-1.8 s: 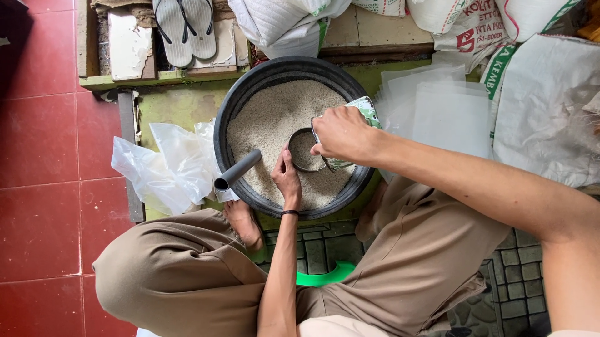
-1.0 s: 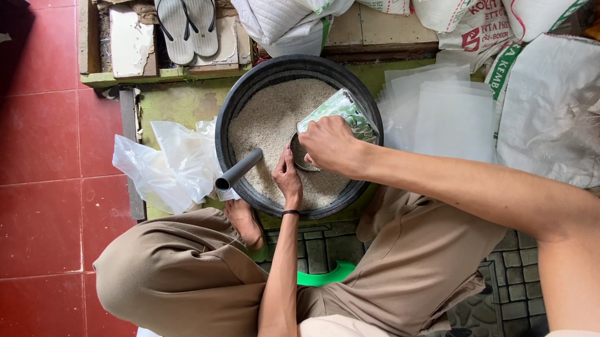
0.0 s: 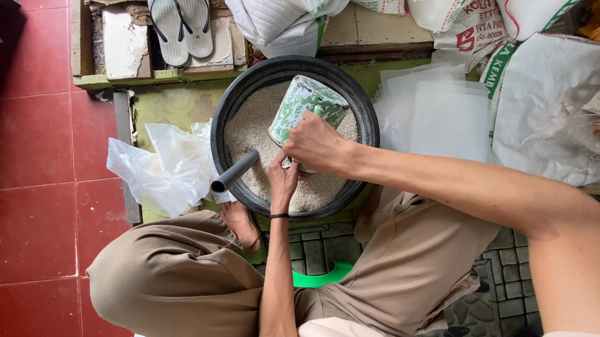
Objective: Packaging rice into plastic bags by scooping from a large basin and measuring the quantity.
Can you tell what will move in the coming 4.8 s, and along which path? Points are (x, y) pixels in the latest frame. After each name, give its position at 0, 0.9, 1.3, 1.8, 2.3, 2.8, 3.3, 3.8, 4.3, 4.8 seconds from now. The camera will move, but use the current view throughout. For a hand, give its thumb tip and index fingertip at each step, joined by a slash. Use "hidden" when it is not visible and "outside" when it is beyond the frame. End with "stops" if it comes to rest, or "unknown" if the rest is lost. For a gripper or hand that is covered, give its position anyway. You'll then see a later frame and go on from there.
green and white patterned enamel mug: (307, 112) (298, 93) (333, 95) (332, 109) (342, 131) (337, 149) (327, 164) stops
round metal measuring cup: (299, 156) (290, 147) (289, 146) (284, 142) (288, 134) stops
left hand: (295, 157)/(296, 149) (275, 162)/(266, 143) (280, 161)/(270, 141) (273, 152)/(264, 136) (292, 174)/(280, 173) (294, 169)/(288, 175) (289, 170)/(288, 174) (286, 175)/(287, 174) (286, 176)/(288, 178) (294, 171)/(296, 172)
right hand: (298, 155)/(308, 147) (298, 130)/(306, 127) (334, 126)/(337, 121) (338, 130)/(341, 130) (341, 159)/(343, 150) (329, 174)/(337, 167) (313, 177)/(328, 177) (316, 175)/(340, 170) (323, 176)/(344, 167) (324, 172)/(340, 166)

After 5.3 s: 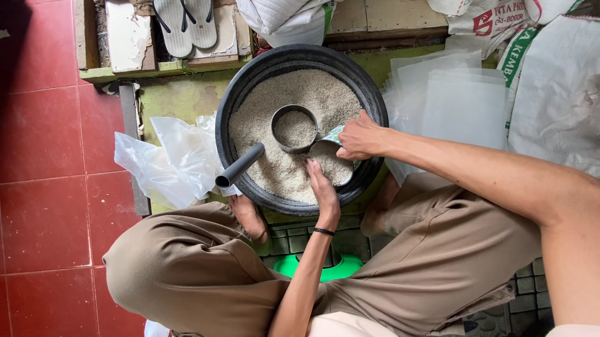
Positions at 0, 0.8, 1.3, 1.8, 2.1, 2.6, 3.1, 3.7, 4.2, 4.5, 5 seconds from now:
green and white patterned enamel mug: (335, 155) (333, 156) (333, 157) (330, 158) (334, 157) (341, 151) (333, 158) (350, 136) (345, 125) (345, 127) (353, 125)
round metal measuring cup: (294, 128) (294, 128) (294, 128) (294, 128) (294, 128) (294, 128) (294, 128) (301, 137) (302, 144) stops
left hand: (313, 160)/(308, 158) (321, 161)/(318, 148) (298, 156)/(288, 157) (314, 155)/(313, 148) (306, 158)/(300, 150) (309, 159)/(307, 151) (300, 145)/(288, 143) (283, 143)/(285, 125) (288, 139)/(288, 129) (267, 119)/(260, 112) (269, 124)/(260, 119)
right hand: (339, 156)/(355, 145) (342, 154)/(350, 144) (327, 161)/(339, 154) (332, 155)/(341, 147) (336, 151)/(354, 144) (358, 141)/(369, 140) (352, 153)/(361, 145) (352, 137)/(370, 122) (344, 123)/(363, 112) (341, 131)/(366, 117) (342, 136)/(368, 123)

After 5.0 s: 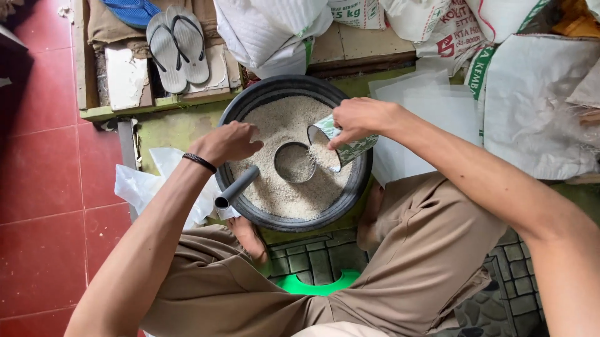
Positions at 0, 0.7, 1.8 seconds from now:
left hand: (263, 145)/(254, 141) (250, 118)/(242, 111) (246, 124)/(234, 130)
right hand: (331, 151)/(354, 138) (323, 148)/(349, 138) (318, 160)/(352, 140)

